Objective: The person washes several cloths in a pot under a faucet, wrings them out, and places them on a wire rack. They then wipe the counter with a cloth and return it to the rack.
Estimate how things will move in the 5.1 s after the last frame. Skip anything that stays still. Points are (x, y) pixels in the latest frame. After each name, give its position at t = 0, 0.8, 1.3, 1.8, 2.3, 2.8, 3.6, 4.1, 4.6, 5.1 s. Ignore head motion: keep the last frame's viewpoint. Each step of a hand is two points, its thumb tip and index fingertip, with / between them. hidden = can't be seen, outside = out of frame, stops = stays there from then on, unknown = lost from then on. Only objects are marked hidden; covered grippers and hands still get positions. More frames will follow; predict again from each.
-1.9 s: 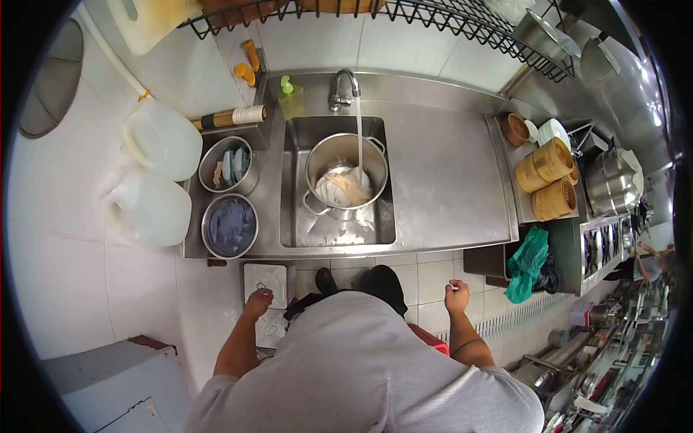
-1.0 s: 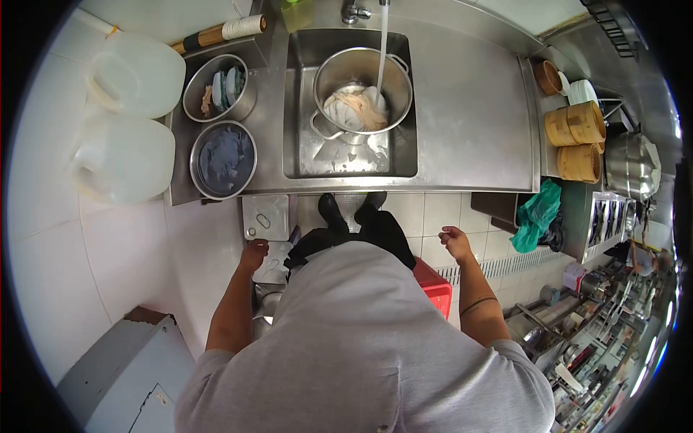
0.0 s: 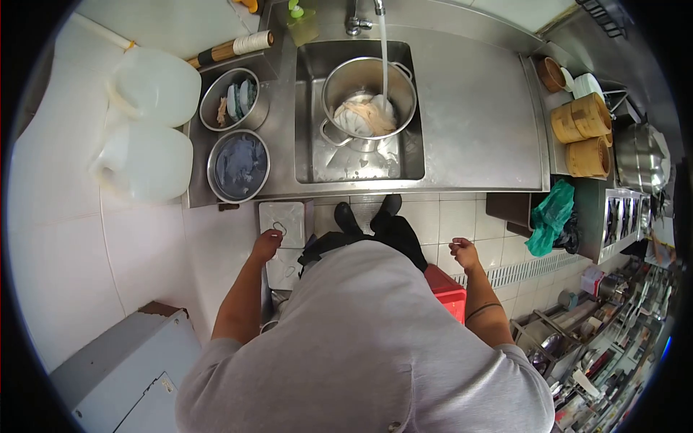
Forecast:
large white cloth: (351, 122) (351, 122) (351, 122) (351, 122) (351, 122) (351, 122) (357, 121) (377, 116) (377, 115) (386, 53)
left hand: (280, 237)/(282, 235) (273, 239)/(277, 237) (275, 239)/(276, 235) (275, 241)/(278, 236) (276, 241)/(279, 236) (277, 240)/(279, 236) (329, 254)/(326, 245) (375, 112)/(376, 108) (366, 143)/(368, 140) (392, 49)/(398, 25)
right hand: (450, 246)/(451, 241) (447, 234)/(448, 229) (442, 233)/(444, 229) (438, 231)/(441, 227) (440, 233)/(443, 229) (429, 209)/(428, 213) (363, 130)/(362, 125) (387, 120)/(388, 117) (391, 122)/(388, 117) (402, 63)/(398, 53)

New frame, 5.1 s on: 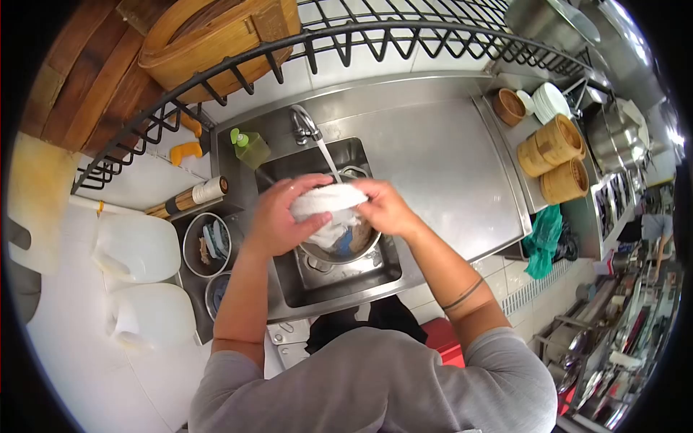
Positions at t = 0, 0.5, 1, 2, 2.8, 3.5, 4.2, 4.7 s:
large white cloth: (327, 208) (344, 212) (332, 214) (330, 216) (334, 212) (336, 209) (338, 208) (316, 210)
left hand: (329, 219)/(328, 187) (344, 212)/(341, 192) (347, 231)/(345, 225) (320, 195)/(329, 198) (334, 198)/(331, 191) (327, 196)/(329, 197) (329, 211)/(330, 204) (305, 193)/(322, 190)
right hand: (347, 206)/(341, 195) (361, 224)/(357, 214) (355, 244)/(355, 238) (333, 199)/(339, 201) (351, 190)/(344, 205) (348, 208)/(354, 203) (358, 190)/(352, 201) (297, 209)/(302, 207)

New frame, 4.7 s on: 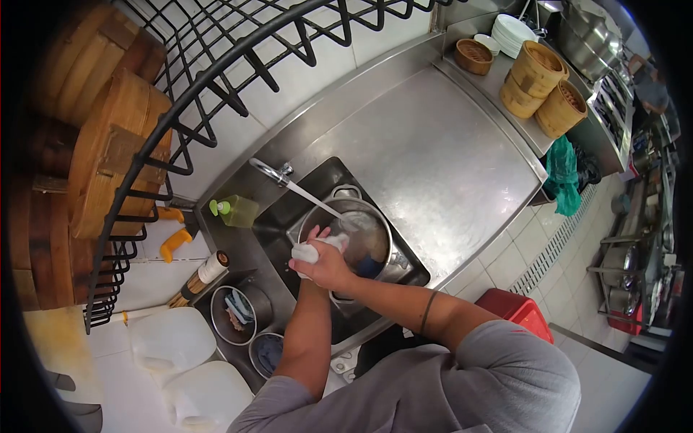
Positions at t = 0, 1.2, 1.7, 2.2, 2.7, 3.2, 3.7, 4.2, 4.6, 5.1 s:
large white cloth: (317, 249) (336, 236) (324, 237) (332, 206) (316, 239) (331, 239) (334, 250) outside outside outside
left hand: (302, 236)/(317, 226) (342, 239)/(336, 229) (334, 262)/(314, 240) (322, 238)/(299, 215) (276, 234)/(293, 224) (352, 275)/(347, 280) (396, 311)/(400, 300) (340, 291)/(351, 284) (353, 259)/(357, 245) (360, 275)/(355, 270)
right hand: (296, 258)/(302, 252) (340, 263)/(331, 222) (327, 244)/(318, 228) (372, 208)/(354, 202) (294, 266)/(288, 243) (278, 242)/(270, 236) (319, 276)/(316, 267) outside (458, 197)/(453, 189) (353, 237)/(352, 233)

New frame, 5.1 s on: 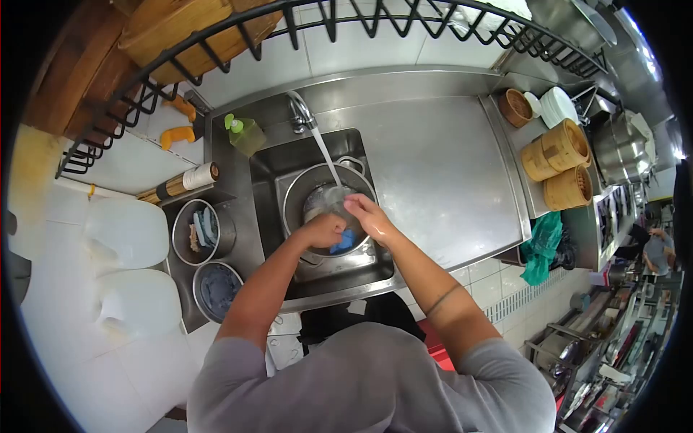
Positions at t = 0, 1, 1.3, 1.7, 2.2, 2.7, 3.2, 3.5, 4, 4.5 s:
small white cloth: (330, 208) (339, 203) (324, 207) (314, 217) (334, 212) (320, 189) (325, 184) (329, 163) (322, 195) (342, 201)
left hand: (335, 243)/(332, 237) (313, 207)/(311, 206) (309, 205)/(314, 207) (310, 195)/(325, 193) (333, 223)/(333, 215) (319, 211)/(311, 188) (300, 203)/(317, 190) (299, 160)/(286, 162) (338, 236)/(341, 233) (374, 256)/(382, 243)
right hand: (347, 205)/(345, 201) (325, 194)/(330, 190) (301, 226)/(314, 219) (321, 206)/(324, 203) (334, 226)/(327, 210) (321, 212)/(319, 186) (305, 185)/(318, 178) (330, 151)/(338, 151) (284, 188)/(278, 182) (302, 207)/(291, 190)

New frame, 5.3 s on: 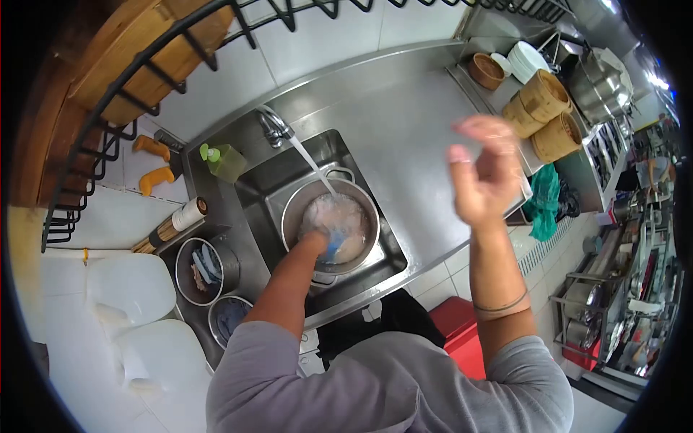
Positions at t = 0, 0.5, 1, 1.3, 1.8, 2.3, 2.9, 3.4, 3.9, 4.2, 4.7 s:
blue cloth: (334, 244) (334, 244) (343, 241) (351, 239) (333, 231) (313, 222) (309, 199) (320, 196) (307, 188) (304, 174) (283, 186)
cream cloth: hidden (351, 230) hidden hidden hidden (325, 242) (317, 230) (326, 235) (295, 200) (274, 176) hidden
left hand: (313, 255)/(319, 244) (335, 226)/(326, 216) (339, 248)/(344, 241) (342, 237)/(329, 236) (341, 232)/(335, 228) (301, 230)/(296, 233) (302, 219)/(299, 201) (313, 234)/(308, 209) (295, 182)/(291, 168) (290, 172)/(266, 166) (339, 238)/(342, 234)
right hand: (455, 146)/(464, 130) (417, 256)/(412, 250) (429, 259)/(427, 255) (443, 258)/(441, 254) (416, 254)/(412, 250) (334, 240)/(337, 214) (344, 223)/(334, 197) (342, 188)/(333, 179) (314, 178)/(324, 173) (303, 154)/(315, 153) (268, 213)/(270, 207)

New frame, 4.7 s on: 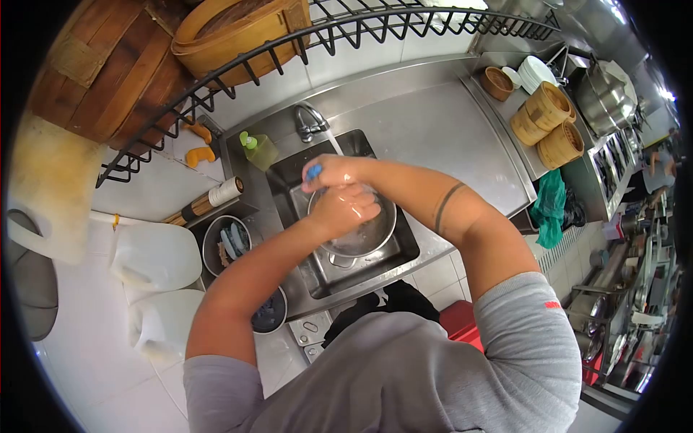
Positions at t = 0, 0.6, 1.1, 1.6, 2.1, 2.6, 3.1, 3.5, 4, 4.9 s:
blue cloth: (315, 172) (331, 185) (449, 6) outside stops
pale pink cloth: hidden hidden hidden (360, 212) (348, 191) (350, 218) (337, 214) (346, 212) (344, 206) (330, 193)
left hand: (364, 215)/(367, 211) (391, 209)/(392, 202) (345, 215)/(348, 208) (357, 247)/(360, 238) (336, 206)/(339, 205) (336, 213)/(338, 217) (324, 222)/(331, 212) (335, 214)/(333, 209) (351, 224)/(345, 200) (308, 188)/(332, 181)
right hand: (304, 190)/(306, 186) (336, 184)/(323, 173) unknown

